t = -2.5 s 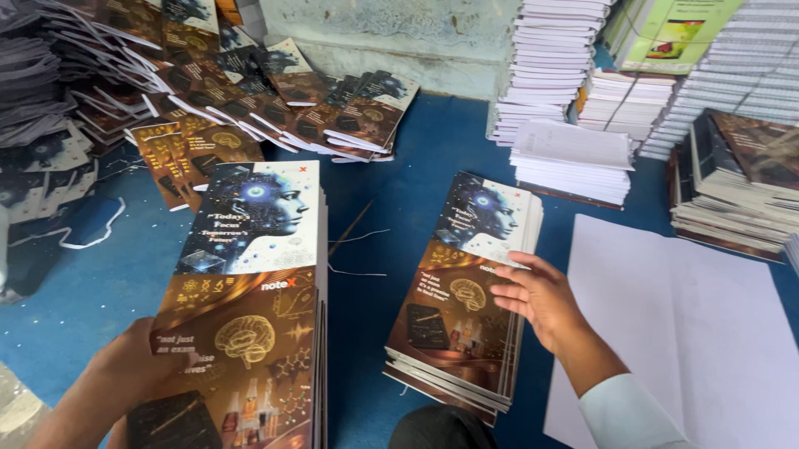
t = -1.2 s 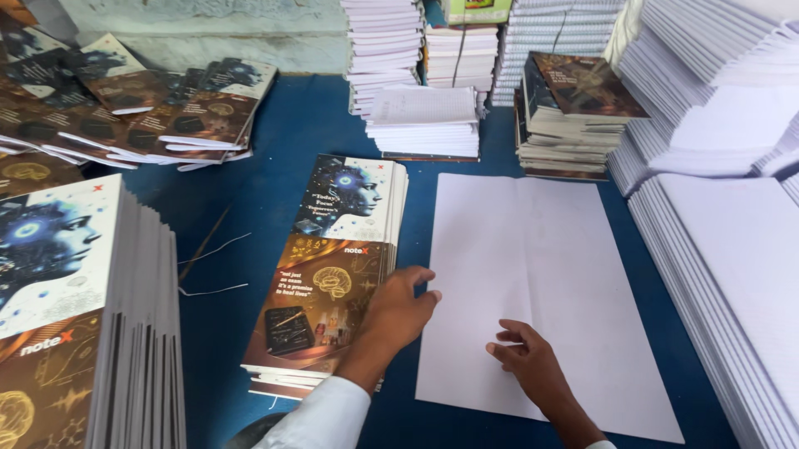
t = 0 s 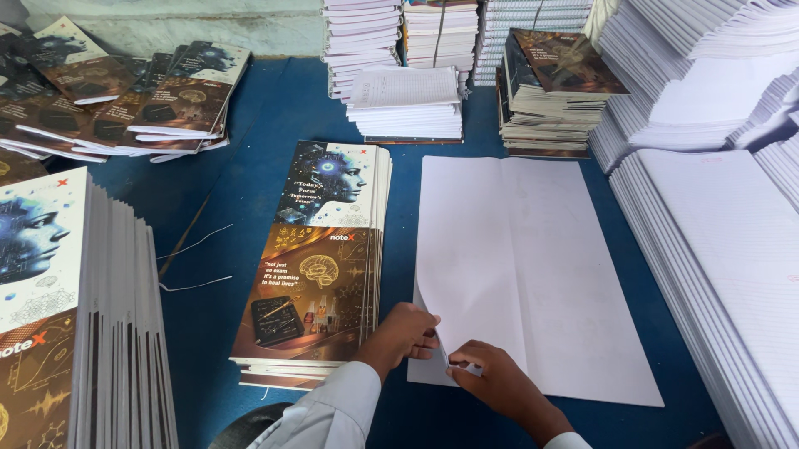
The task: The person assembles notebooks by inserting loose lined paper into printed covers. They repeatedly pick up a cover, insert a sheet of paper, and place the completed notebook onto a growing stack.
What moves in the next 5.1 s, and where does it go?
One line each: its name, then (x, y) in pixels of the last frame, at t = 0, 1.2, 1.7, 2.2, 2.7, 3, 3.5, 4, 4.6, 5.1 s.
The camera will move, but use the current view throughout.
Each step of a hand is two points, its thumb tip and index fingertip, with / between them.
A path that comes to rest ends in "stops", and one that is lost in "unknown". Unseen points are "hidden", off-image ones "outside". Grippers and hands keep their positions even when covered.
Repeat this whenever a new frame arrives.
white index sheet: (517, 268) (519, 270) (519, 272) (521, 266) (520, 275) (513, 278) (519, 285) (503, 321) (500, 316) (502, 305)
folded lined paper bundle: (743, 256) (743, 256) (743, 256) (743, 256) (743, 256) (743, 256) (743, 256) (743, 256) outside (776, 283)
left hand: (438, 316)/(435, 323) (445, 331)/(427, 316) (431, 307)/(405, 305) (432, 312)/(434, 302) (424, 334)/(424, 322) (421, 326)/(416, 318) (432, 292)/(428, 268) (412, 312)/(405, 291) (413, 297)/(410, 296) (426, 274)/(418, 283)
right hand: (449, 373)/(451, 369) (458, 361)/(456, 362) (474, 348)/(476, 357) (461, 361)/(461, 367) (585, 283)/(583, 282) (682, 274)/(702, 262) (732, 307)/(753, 300) (725, 293)/(759, 302) (774, 308)/outside (755, 293)/outside

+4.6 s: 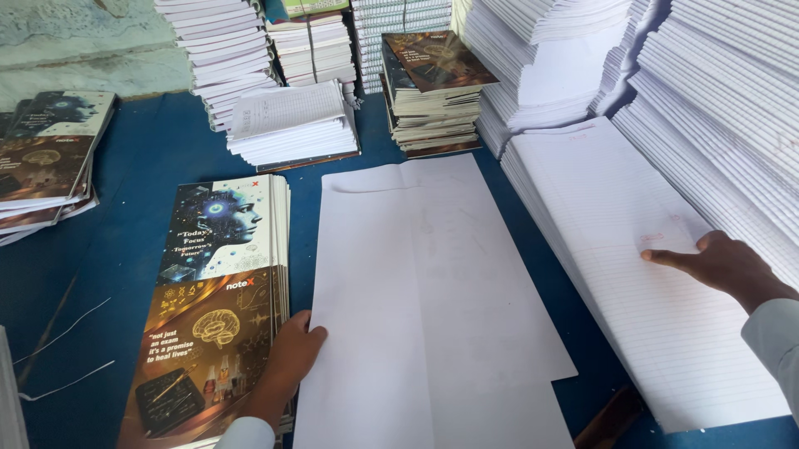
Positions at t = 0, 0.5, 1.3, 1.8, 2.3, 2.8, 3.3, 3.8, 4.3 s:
white index sheet: (422, 324) (422, 311) (427, 306) (393, 291) (393, 292) (392, 291) (385, 284) (400, 280) (426, 290)
folded lined paper bundle: (643, 247) (628, 253) (550, 243) (454, 272) (450, 271) (450, 273) (448, 276) (455, 277) (470, 277)
left hand: (324, 329)/(324, 328) (334, 302)/(330, 312) (325, 292)/(320, 280) (323, 287)/(318, 271) (324, 285)/(318, 270) (326, 282)/(319, 269) (374, 270)/(366, 252) (406, 277)/(393, 250) (395, 315)/(394, 302)
right hand: (648, 260)/(710, 255) (632, 250)/(685, 253) (573, 194)/(580, 193) (492, 256)/(497, 257) (485, 267)/(491, 265) (486, 269)/(493, 267) (486, 270)/(489, 268) (486, 271)/(487, 272) (486, 276)/(491, 275)

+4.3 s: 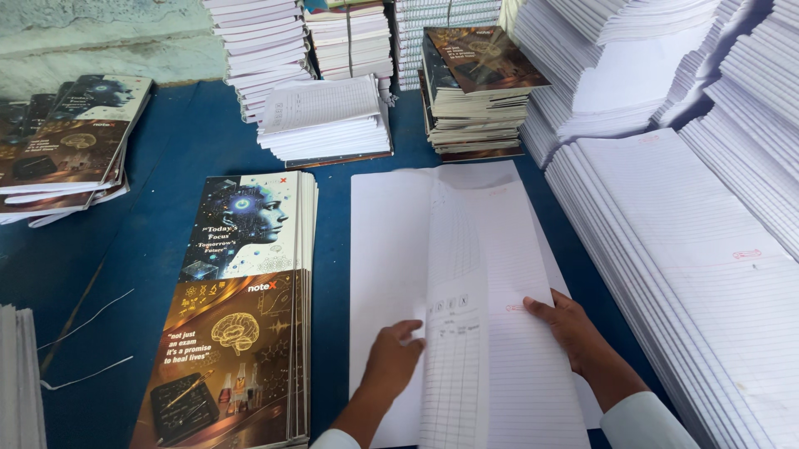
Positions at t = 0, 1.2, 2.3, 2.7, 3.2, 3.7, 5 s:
white index sheet: (456, 312) (481, 304) (480, 286) (486, 284) (492, 279) (495, 253) (490, 259)
left hand: (421, 337)/(420, 322) (414, 305)/(420, 307) (427, 274)/(434, 267) (427, 271)/(439, 259) (428, 265)/(439, 253) (430, 259)/(436, 242) (291, 321)/(269, 309)
right hand: (526, 302)/(530, 299) (520, 295)/(518, 288) (518, 282)/(530, 269) (521, 277)/(547, 255) (534, 281)/(537, 272) (527, 276)/(532, 266) (521, 275)/(518, 275)

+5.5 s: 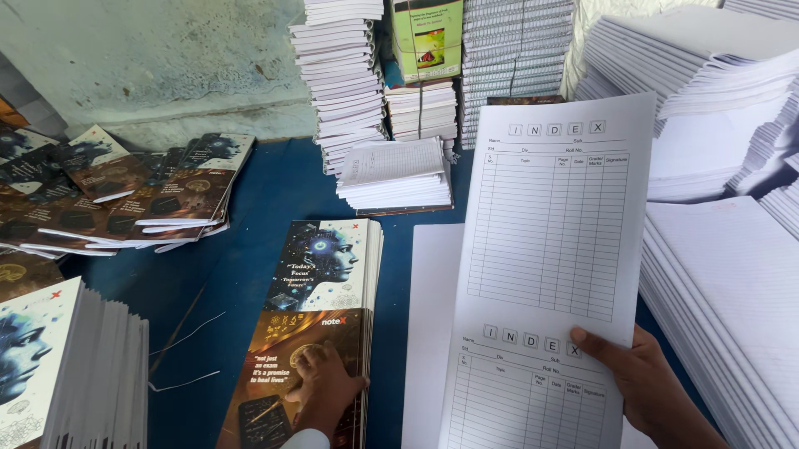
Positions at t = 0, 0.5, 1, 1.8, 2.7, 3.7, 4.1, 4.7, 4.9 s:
white index sheet: (544, 314) (556, 316) (603, 321) (611, 327) (682, 310) (579, 340) (591, 310) (580, 290) (587, 270)
printed noteX cover: (312, 327) (338, 330) (431, 334) (459, 337) (470, 336) (502, 353) (529, 347) (500, 339) (496, 328)
left hand: (369, 383)/(322, 340) (385, 379)/(365, 356) (471, 400)/(441, 359) (479, 389)/(454, 369) (464, 375)/(459, 383) (494, 397)/(488, 394) (512, 405)/(496, 395) (436, 348)/(432, 350) (426, 328)/(437, 338)
right hand: (574, 330)/(572, 331) (588, 328)/(584, 328) (635, 328)/(640, 327) (643, 336)/(646, 339) (714, 324)/(725, 321) (609, 343)/(610, 342) (579, 353)/(576, 350) (567, 344)/(566, 345) (570, 341)/(565, 339)

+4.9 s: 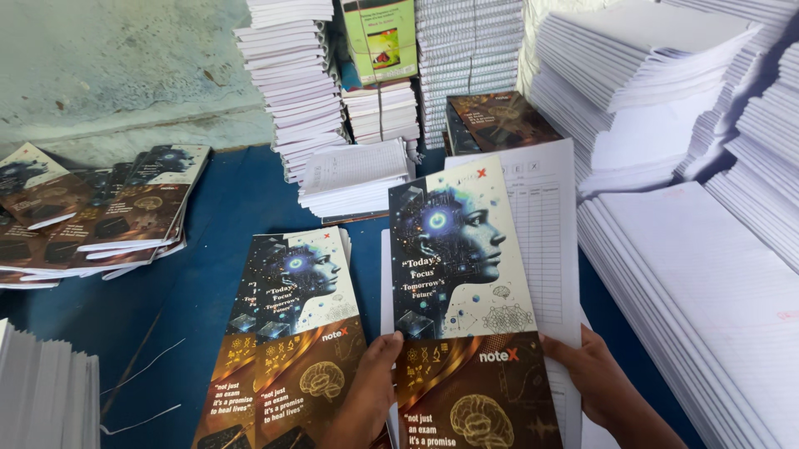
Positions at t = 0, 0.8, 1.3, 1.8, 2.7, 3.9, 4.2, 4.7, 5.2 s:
white index sheet: (552, 262) (580, 199) hidden hidden hidden hidden hidden hidden hidden
printed noteX cover: (467, 331) (477, 300) (488, 291) (490, 290) (490, 291) (483, 311) (479, 312) (519, 297) (490, 297)
left hand: (397, 334)/(409, 343) (382, 308)/(411, 308) (381, 306)/(418, 306) (385, 307)/(417, 307) (388, 307)/(424, 312) (419, 329)/(427, 319) (422, 330)/(431, 325) (451, 413)/(445, 365) (420, 435)/(409, 384)
right hand: (540, 334)/(535, 332) (557, 352)/(540, 330) (552, 362)/(537, 339) (555, 357)/(539, 335) (554, 345)/(536, 329) (584, 308)/(550, 301) (529, 327)/(536, 307) (572, 304)/(568, 274) (552, 290)/(545, 257)

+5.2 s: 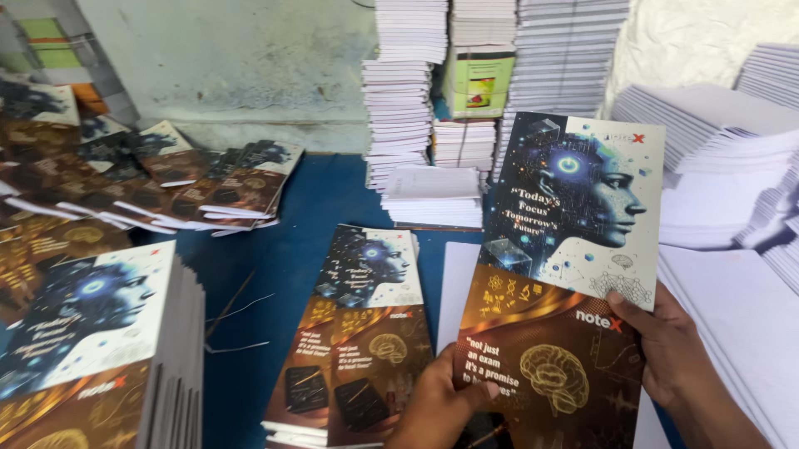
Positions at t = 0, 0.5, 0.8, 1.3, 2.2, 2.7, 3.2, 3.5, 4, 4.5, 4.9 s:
printed noteX cover: (562, 293) (369, 269) (209, 296) (60, 358) (73, 397) (60, 407) (66, 407) (78, 401) (58, 390) stops
left hand: (495, 387)/(485, 352) (270, 384)/(263, 323) (73, 421)/(81, 367) outside outside outside outside outside (141, 359)/(94, 297) (360, 301)/(332, 265) (374, 328)/(363, 303)
right hand: (615, 295)/(610, 272) (405, 249)/(404, 225) (232, 265)/(243, 237) (78, 330)/(99, 302) (86, 391)/(116, 360) (76, 395)/(117, 362) (68, 409)/(122, 358) (130, 346)/(165, 321) (301, 287)/(303, 278) (386, 305)/(383, 302) (405, 341)/(413, 336)

